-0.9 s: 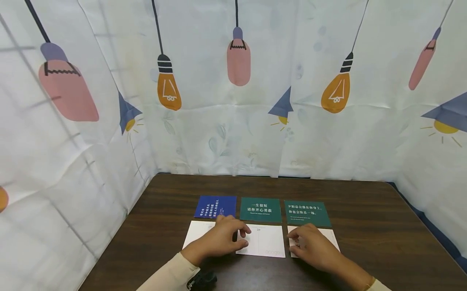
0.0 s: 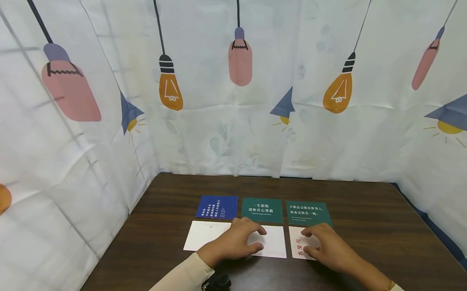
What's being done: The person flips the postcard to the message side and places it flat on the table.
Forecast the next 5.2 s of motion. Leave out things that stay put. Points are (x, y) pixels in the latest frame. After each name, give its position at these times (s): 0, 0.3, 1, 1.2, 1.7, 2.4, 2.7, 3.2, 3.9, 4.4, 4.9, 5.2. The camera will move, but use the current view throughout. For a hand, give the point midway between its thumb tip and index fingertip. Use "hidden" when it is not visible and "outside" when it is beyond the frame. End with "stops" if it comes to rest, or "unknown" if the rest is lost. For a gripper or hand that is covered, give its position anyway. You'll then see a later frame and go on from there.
left hand: (258, 244) (263, 244) (272, 245) (275, 244) (282, 244) (289, 245) (290, 246) (291, 247) (291, 246) stops
right hand: (298, 245) (302, 245) (311, 245) (314, 245) (317, 245) (324, 245) stops

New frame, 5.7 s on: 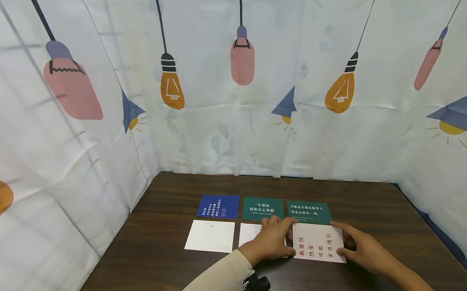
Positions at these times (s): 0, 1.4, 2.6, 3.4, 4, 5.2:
left hand: (292, 239) (287, 237) (288, 237) (288, 237) (290, 240) (291, 248)
right hand: (329, 241) (337, 240) (338, 238) (340, 237) (338, 242) (335, 251)

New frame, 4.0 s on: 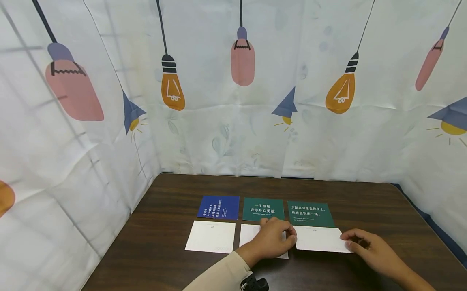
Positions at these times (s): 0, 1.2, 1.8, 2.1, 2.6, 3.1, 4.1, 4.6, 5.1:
left hand: (290, 241) (292, 249) (291, 252) (291, 252) (291, 252) (288, 247) (266, 232) (249, 222) (232, 218)
right hand: (339, 243) (336, 252) (335, 256) (335, 257) (335, 258) (327, 248) (305, 233) (296, 225) (287, 220)

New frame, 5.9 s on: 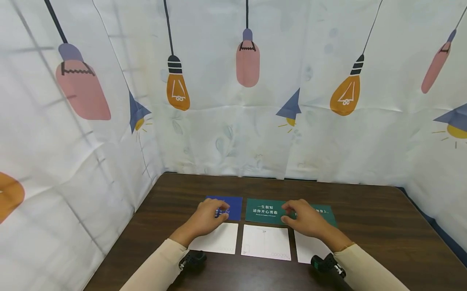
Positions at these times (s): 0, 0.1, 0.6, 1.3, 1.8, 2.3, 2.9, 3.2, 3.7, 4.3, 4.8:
left hand: (221, 215) (220, 214) (211, 212) (200, 206) (196, 205) stops
right hand: (276, 217) (274, 216) (266, 215) (257, 213) (250, 212) (242, 210) (235, 210) stops

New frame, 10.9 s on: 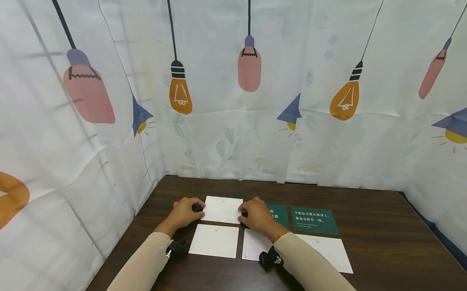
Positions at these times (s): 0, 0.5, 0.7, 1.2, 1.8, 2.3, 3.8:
left hand: (196, 212) (196, 212) (196, 211) (199, 209) (211, 213) (218, 215) (232, 217)
right hand: (231, 217) (231, 217) (232, 215) (238, 214) (246, 215) (251, 215) (267, 216)

